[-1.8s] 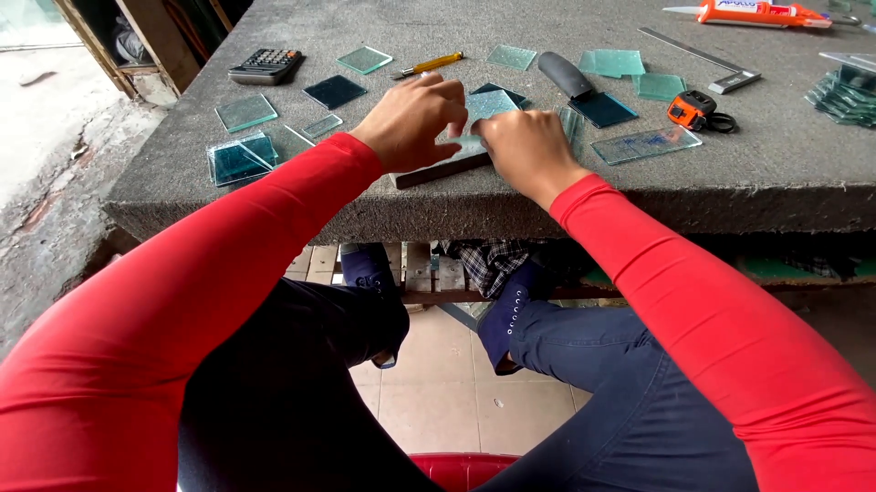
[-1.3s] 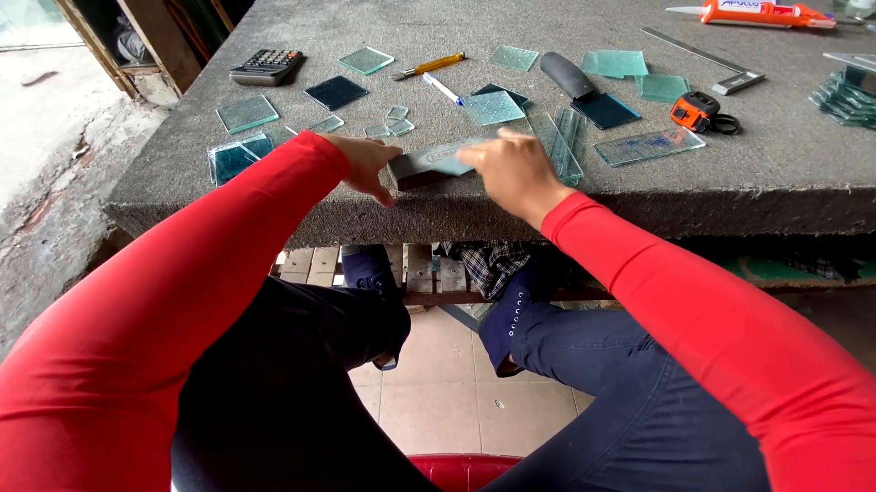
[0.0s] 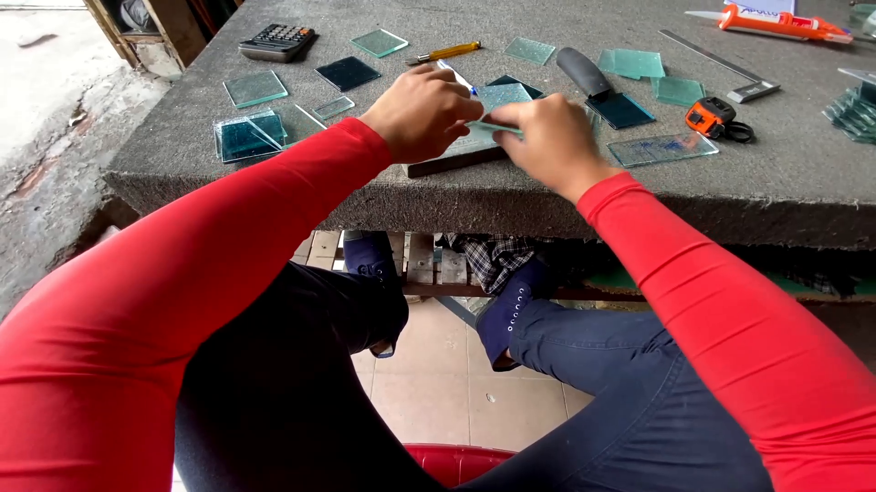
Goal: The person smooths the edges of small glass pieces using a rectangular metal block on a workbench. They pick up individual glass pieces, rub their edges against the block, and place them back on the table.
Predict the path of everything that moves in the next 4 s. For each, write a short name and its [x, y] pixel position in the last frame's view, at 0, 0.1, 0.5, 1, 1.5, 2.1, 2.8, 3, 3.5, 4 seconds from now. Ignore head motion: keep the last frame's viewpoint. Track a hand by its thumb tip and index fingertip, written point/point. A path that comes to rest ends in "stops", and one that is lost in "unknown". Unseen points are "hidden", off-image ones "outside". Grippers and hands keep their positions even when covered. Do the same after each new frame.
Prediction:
textured clear glass square: [490, 127] [478, 130] [455, 145] [465, 143] [485, 121] [488, 131] [467, 150] [454, 155] [449, 151] [459, 143]
left hand: [470, 133]/[470, 126] [469, 141]/[468, 131] [408, 192]/[412, 142] [406, 189]/[408, 151] [435, 161]/[449, 98] [464, 133]/[482, 124] [400, 195]/[400, 159] [399, 195]/[398, 163] [392, 187]/[394, 160] [394, 195]/[394, 156]
right hand: [497, 131]/[488, 122] [498, 126]/[486, 132] [475, 142]/[464, 148] [499, 141]/[471, 139] [498, 122]/[484, 107] [509, 137]/[509, 138] [499, 156]/[472, 143] [490, 158]/[464, 147] [494, 150]/[463, 148] [493, 136]/[469, 143]

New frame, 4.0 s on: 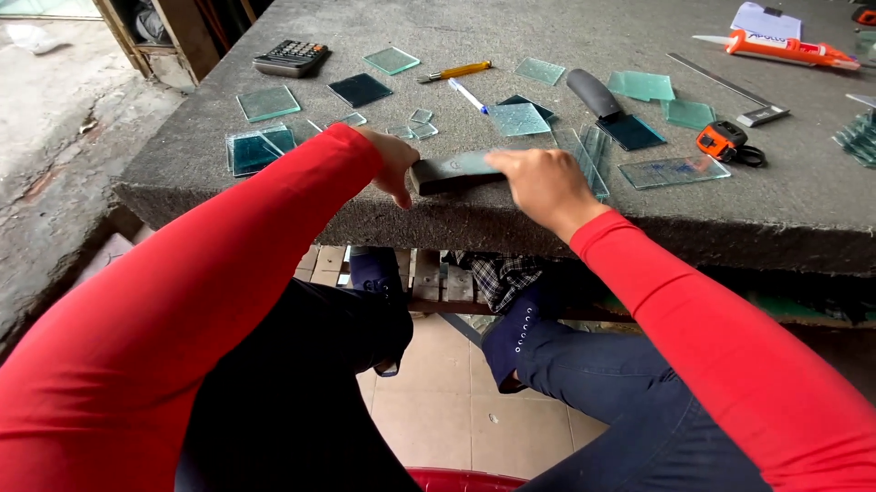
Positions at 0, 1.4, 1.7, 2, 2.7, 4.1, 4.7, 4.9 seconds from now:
textured clear glass square: [475, 163] [475, 165] [496, 141] [496, 141] [495, 143] [481, 162] [489, 164] [491, 160]
left hand: [407, 212]/[408, 173] [452, 143]/[466, 133] [486, 146]/[485, 130] [481, 146]/[483, 132] [483, 153]/[489, 129] [428, 188]/[429, 160] [421, 187]/[425, 163] [421, 186]/[425, 164]
right hand: [510, 156]/[485, 162] [505, 162]/[487, 169] [516, 155]/[507, 160] [511, 155]/[504, 141] [514, 148]/[508, 143] [526, 165]/[498, 161] [530, 159]/[504, 166] [530, 159]/[499, 162]

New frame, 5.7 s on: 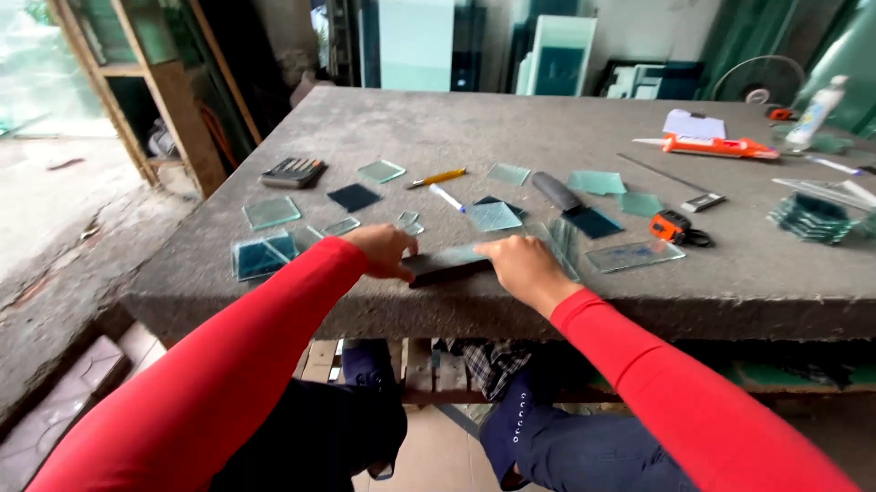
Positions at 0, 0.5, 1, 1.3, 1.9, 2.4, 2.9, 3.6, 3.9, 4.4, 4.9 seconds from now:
textured clear glass square: [465, 253] [472, 253] [459, 255] [476, 251] [470, 230] [462, 254] [473, 252] [515, 251] [524, 268] stops
left hand: [410, 278]/[408, 259] [413, 279]/[412, 262] [413, 282]/[412, 261] [411, 279]/[413, 257] [457, 234]/[459, 222] [430, 287]/[432, 241] [406, 284]/[402, 261] stops
right hand: [503, 252]/[475, 254] [505, 247]/[479, 251] [491, 246]/[468, 253] [500, 251]/[482, 256] [483, 239]/[475, 207] [483, 248]/[473, 248] [494, 245]/[484, 254] [536, 251]/[531, 247] [543, 268]/[534, 263] [538, 275]/[529, 264] [540, 275]/[531, 264]

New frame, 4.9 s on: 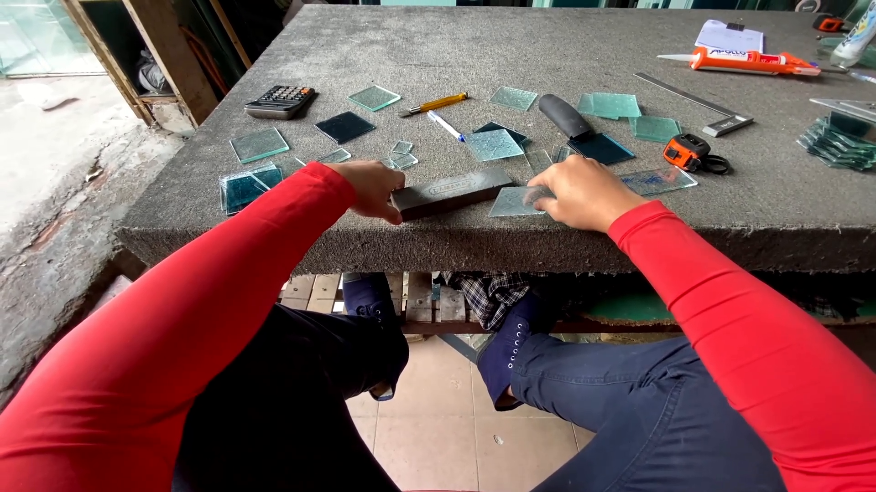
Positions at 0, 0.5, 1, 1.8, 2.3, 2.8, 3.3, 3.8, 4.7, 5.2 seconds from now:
textured clear glass square: [519, 201] [513, 203] [518, 203] [510, 204] [504, 199] [465, 167] [469, 187] [463, 185] [467, 186] [448, 192]
left hand: [398, 224]/[395, 197] [397, 215]/[395, 195] [392, 224]/[390, 204] [389, 223]/[387, 198] [407, 224]/[413, 184] [394, 221]/[400, 175] [385, 227]/[388, 184] [387, 224]/[403, 173] [362, 224]/[370, 185] [376, 217]/[394, 180]
right hand: [539, 207]/[531, 195] [539, 199]/[530, 191] [539, 205]/[527, 204] [538, 205]/[522, 204] [511, 206]/[513, 195] [479, 165]/[474, 156] [485, 185]/[470, 178] [487, 181]/[460, 176] [488, 180]/[473, 177] [493, 190]/[484, 198]

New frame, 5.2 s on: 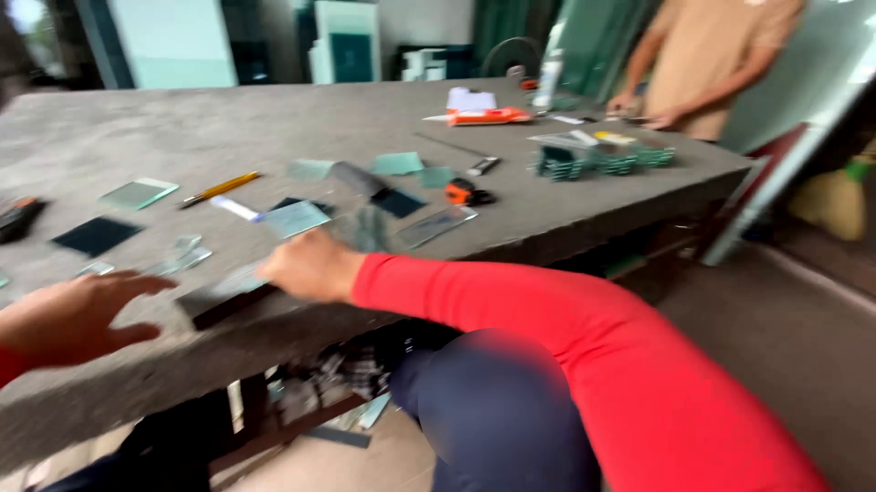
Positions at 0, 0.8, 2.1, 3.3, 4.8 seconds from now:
textured clear glass square: [246, 279] [219, 262] [221, 271] [230, 278] [250, 278]
left hand: [158, 333]/[174, 282] [209, 267]/[207, 261] [180, 318]/[168, 270] [178, 355]/[182, 284] [192, 237]/[192, 224]
right hand: [297, 263]/[290, 274] [252, 248]/[215, 213] [269, 257]/[255, 259] [289, 260]/[276, 258] [280, 262]/[266, 261]

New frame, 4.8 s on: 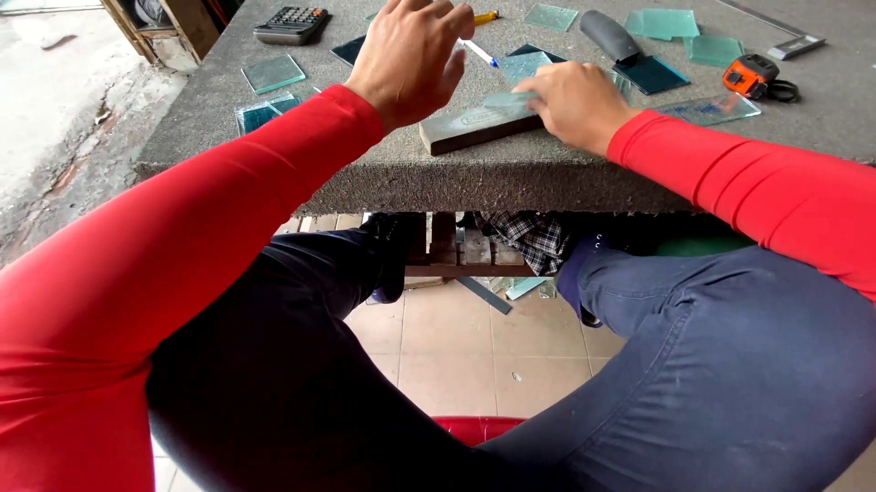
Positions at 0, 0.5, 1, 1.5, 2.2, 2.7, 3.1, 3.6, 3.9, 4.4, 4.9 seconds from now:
textured clear glass square: [511, 102] [471, 92] [322, 60] [317, 107] [295, 91] [283, 113] [272, 103] [299, 100] [319, 98] hidden hidden
textured bluish glass square: [526, 67] [526, 67] [526, 67] [526, 67] [526, 67] [526, 67] [526, 67] [526, 67] [539, 71] [543, 74] [557, 65]
smooth clear glass square: [308, 112] [308, 112] [308, 112] [308, 112] [302, 104] [285, 124] [274, 115] hidden hidden hidden hidden
left hand: [463, 49]/[466, 35] [489, 105]/[480, 76] [288, 37]/[303, 47] [319, 123]/[294, 112] [303, 128]/[278, 89] [299, 156]/[271, 107] [279, 140]/[262, 93] [467, 90]/[476, 51] [544, 95]/[534, 54] [528, 97]/[534, 77] [546, 109]/[548, 57]
right hand: [519, 104]/[505, 101] [485, 102]/[498, 107] [513, 102]/[504, 68] [536, 106]/[530, 94] [546, 115]/[535, 104] [555, 125]/[543, 120] [568, 125]/[558, 125] [579, 125]/[571, 127] [589, 123]/[584, 129] [601, 116]/[582, 127] [599, 80]/[581, 36]

